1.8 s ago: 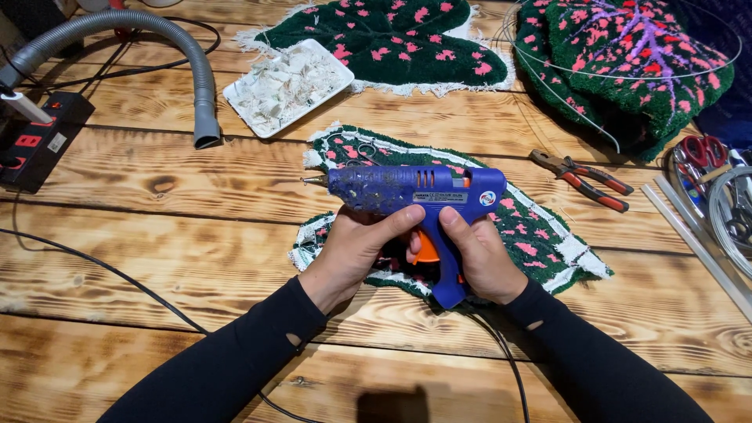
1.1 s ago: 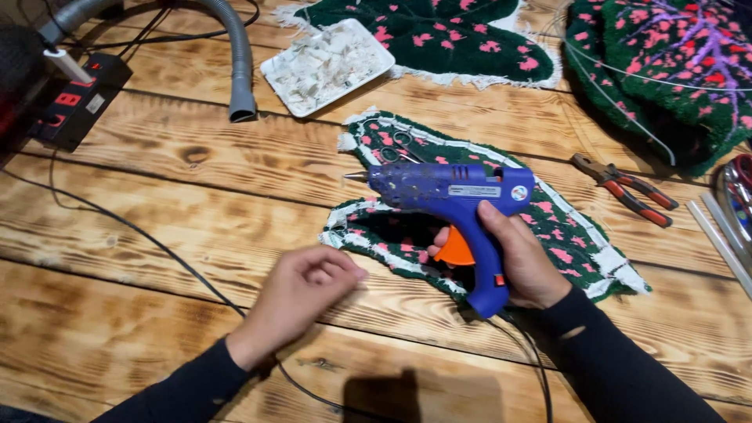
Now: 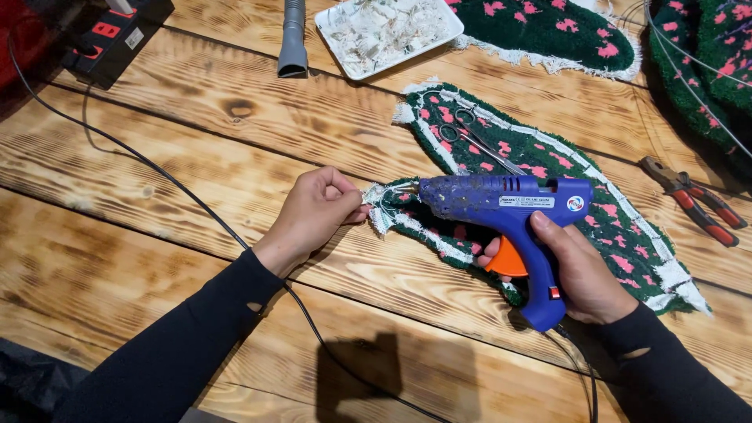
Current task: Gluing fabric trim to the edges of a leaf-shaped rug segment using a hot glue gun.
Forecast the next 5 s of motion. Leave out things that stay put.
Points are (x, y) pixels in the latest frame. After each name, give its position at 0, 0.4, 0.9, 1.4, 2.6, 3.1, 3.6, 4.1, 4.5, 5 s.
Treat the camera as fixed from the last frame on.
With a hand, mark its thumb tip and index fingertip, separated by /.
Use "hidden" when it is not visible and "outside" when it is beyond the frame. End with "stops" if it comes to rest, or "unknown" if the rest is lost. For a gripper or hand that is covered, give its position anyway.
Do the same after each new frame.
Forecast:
blue hot glue gun: (512, 202) (505, 201) (505, 202) (502, 202) (493, 201) (495, 207) (495, 214) (497, 213) (503, 216) (499, 210)
left hand: (359, 194)/(355, 197) (362, 194)/(356, 194) (370, 185)/(377, 190) (368, 185)/(372, 191) stops
right hand: (534, 212)/(492, 226) (524, 209)/(487, 220) (525, 211)/(489, 229) (521, 211)/(486, 230) (510, 209)/(480, 218) (514, 217)/(483, 224) (514, 226)/(486, 232) (514, 224)/(486, 227) (520, 230)/(493, 232) (514, 226)/(490, 225)

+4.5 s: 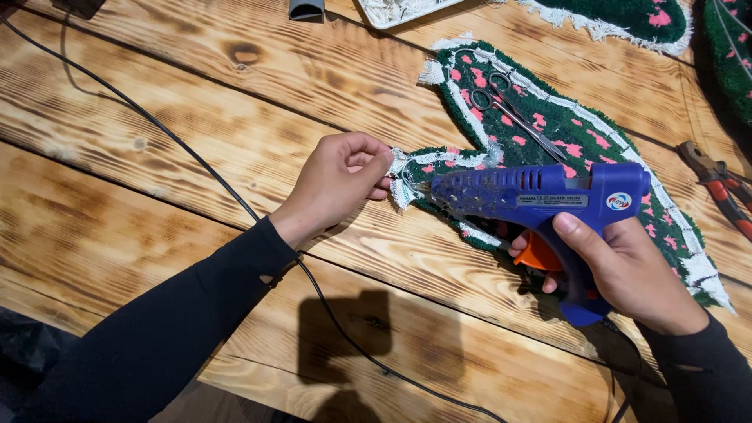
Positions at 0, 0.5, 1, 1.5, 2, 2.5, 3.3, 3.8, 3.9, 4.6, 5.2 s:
blue hot glue gun: (542, 199) (539, 192) (534, 189) (533, 182) (538, 182) (537, 186) (529, 189) (533, 185) (536, 184) (536, 191) (537, 206)
right hand: (561, 215)/(527, 215) (556, 210)/(525, 207) (550, 207)/(520, 204) (551, 198)/(518, 194) (550, 199)/(519, 196) (551, 202)/(519, 201) (544, 204)/(518, 213) (546, 200)/(520, 204) (548, 201)/(520, 198) (552, 210)/(533, 202) (553, 227)/(533, 214)

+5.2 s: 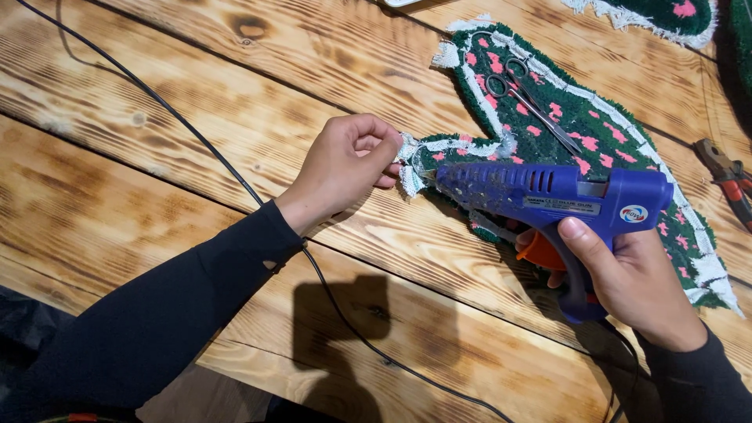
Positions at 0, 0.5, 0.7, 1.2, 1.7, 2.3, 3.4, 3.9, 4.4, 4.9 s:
blue hot glue gun: (552, 202) (587, 195) (605, 181) (588, 188) (597, 184) (599, 186) (594, 193) (563, 197) (563, 203) (609, 190)
left hand: (401, 142)/(403, 149) (399, 142)/(402, 149) (400, 143)/(403, 150) (400, 143)/(404, 144) (424, 176)/(429, 162) (419, 161)/(423, 157) (424, 153)/(410, 147) (461, 143)/(455, 140) (466, 120)/(444, 122) (440, 133)/(427, 132)
right hand: (568, 225)/(547, 211) (609, 211)/(563, 205) (631, 197)/(569, 193) (613, 202)/(555, 203) (628, 202)/(558, 211) (628, 203)/(562, 206) (621, 207)/(556, 216) (586, 209)/(530, 219) (593, 215)/(534, 224) (647, 210)/(584, 221)

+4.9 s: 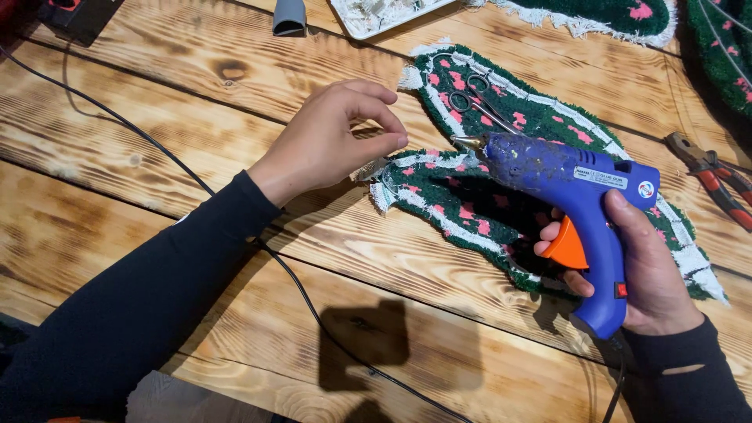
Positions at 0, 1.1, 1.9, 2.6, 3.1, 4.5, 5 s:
left hand: (401, 139)/(392, 140) (391, 158)/(388, 158) (370, 161)/(407, 147) (411, 174)/(402, 168) (407, 160)/(410, 149) (389, 169)/(375, 176) (376, 200)/(375, 181)

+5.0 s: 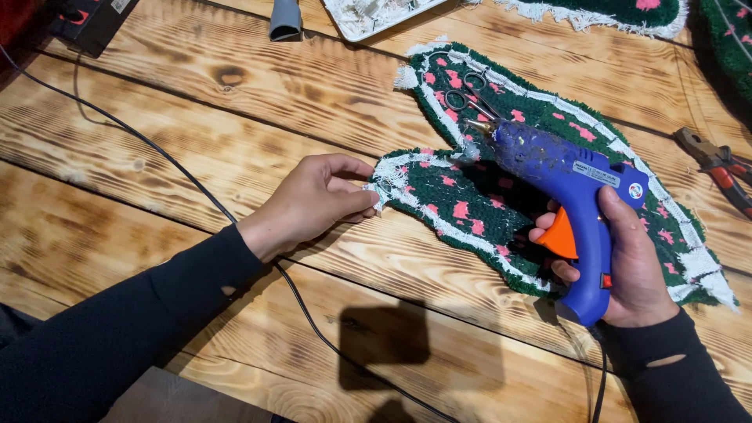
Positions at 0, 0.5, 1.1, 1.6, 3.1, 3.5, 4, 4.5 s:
blue hot glue gun: (576, 177) (575, 177) (576, 177) (574, 176) (574, 174) (573, 174) (590, 174) (664, 182)
left hand: (374, 199)/(374, 180) (369, 211)/(379, 186) (404, 171)/(401, 164) (400, 167)/(393, 142) (388, 170)/(394, 176) (393, 161)/(393, 176) (396, 170)/(390, 183) (389, 154)/(399, 169)
right hand: (611, 188)/(551, 198) (609, 188)/(551, 199) (612, 188)/(551, 200) (610, 187)/(548, 203) (611, 187)/(548, 197) (608, 189)/(548, 197) (629, 189)/(567, 199) (709, 203)/(639, 205)

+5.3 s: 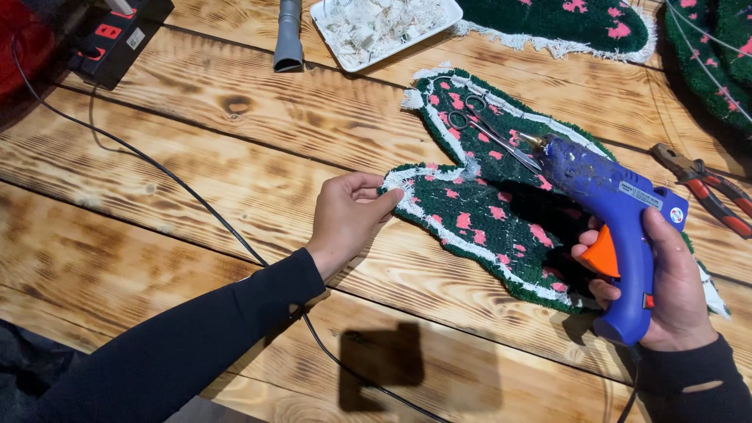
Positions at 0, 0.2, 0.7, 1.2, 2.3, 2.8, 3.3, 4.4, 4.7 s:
blue hot glue gun: (619, 197) (616, 199) (615, 200) (675, 210) outside outside outside outside outside
left hand: (400, 194)/(395, 193) (400, 193)/(391, 185) (400, 193)/(388, 194) (405, 194)/(401, 189) (563, 250)/(564, 232) (642, 287)/(644, 274) (681, 237)/(668, 233) (607, 185)/(598, 184) (442, 72)/(426, 93)
right hand: (657, 212)/(601, 221) (655, 213)/(598, 221) (652, 214)/(598, 225) (721, 231)/(655, 233) outside outside outside outside outside

